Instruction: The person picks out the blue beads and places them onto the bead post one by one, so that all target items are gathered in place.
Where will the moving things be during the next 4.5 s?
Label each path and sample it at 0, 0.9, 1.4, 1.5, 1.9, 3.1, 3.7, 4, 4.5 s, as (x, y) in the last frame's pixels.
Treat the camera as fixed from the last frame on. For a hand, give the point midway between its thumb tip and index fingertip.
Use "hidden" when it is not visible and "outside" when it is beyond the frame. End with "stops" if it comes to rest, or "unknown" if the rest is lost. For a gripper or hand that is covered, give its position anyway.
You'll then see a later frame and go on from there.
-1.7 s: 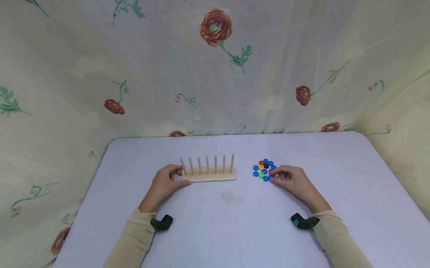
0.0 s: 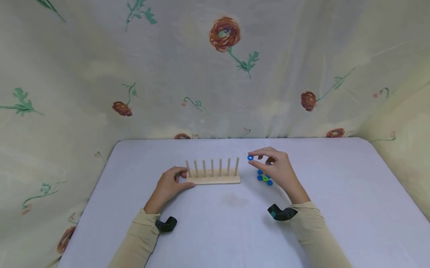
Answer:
blue ring bead: (251, 158) (190, 158) (187, 161) (187, 162) (190, 176) stops
right hand: (251, 156) (195, 157) (191, 159) (191, 158) (192, 158) (231, 155) (270, 171) (271, 178) (270, 180)

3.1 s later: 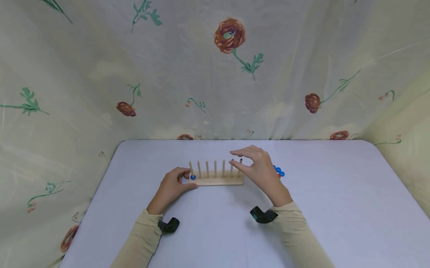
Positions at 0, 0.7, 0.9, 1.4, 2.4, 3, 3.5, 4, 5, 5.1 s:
blue ring bead: (273, 185) (273, 185) (273, 184) (273, 183) (269, 178) (257, 164) (232, 157) (206, 158) (190, 162) (193, 175)
right hand: (234, 156) (273, 173) (274, 180) (273, 182) (270, 177) (258, 164) (234, 157) (210, 157) (195, 160) (194, 160)

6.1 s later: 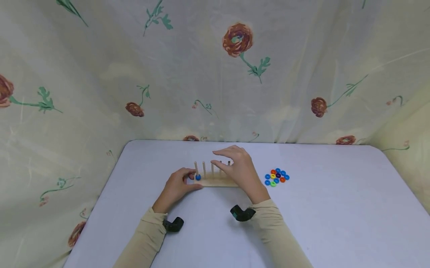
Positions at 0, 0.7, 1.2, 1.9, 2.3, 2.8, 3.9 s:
blue ring bead: (287, 177) (287, 177) (287, 176) (287, 177) (288, 176) (288, 175) (255, 155)
right hand: (217, 156) (271, 160) (287, 174) (286, 176) (287, 175) (287, 174) (256, 155)

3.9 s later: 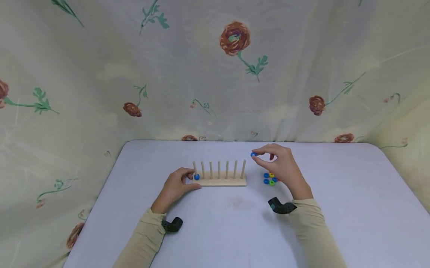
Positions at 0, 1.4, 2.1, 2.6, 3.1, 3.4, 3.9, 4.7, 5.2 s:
blue ring bead: (254, 154) (194, 160) (197, 175) stops
right hand: (255, 154) (199, 158) (200, 156) (214, 152) (254, 150) (274, 156) (282, 168) stops

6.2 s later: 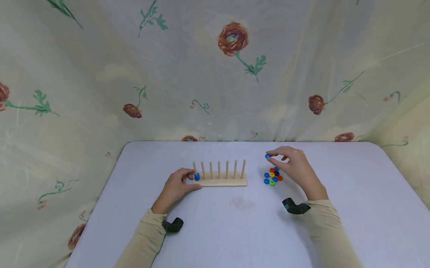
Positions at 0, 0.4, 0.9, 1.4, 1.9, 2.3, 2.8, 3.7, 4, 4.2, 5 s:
blue ring bead: (268, 156) (241, 151) (206, 157) (194, 161) (196, 173) stops
right hand: (268, 156) (244, 151) (211, 156) (199, 160) (201, 158) (204, 157) (218, 154) (279, 161) (278, 166) stops

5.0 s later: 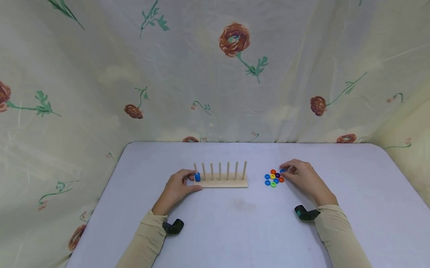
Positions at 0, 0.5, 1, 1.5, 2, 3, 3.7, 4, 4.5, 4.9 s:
blue ring bead: (282, 170) (284, 169) (284, 168) (281, 166) (260, 157) (195, 160) (194, 163) (194, 163) (197, 172) (197, 172)
right hand: (281, 169) (282, 168) (281, 167) (280, 166) (260, 156) (200, 160) (197, 161) (199, 162) stops

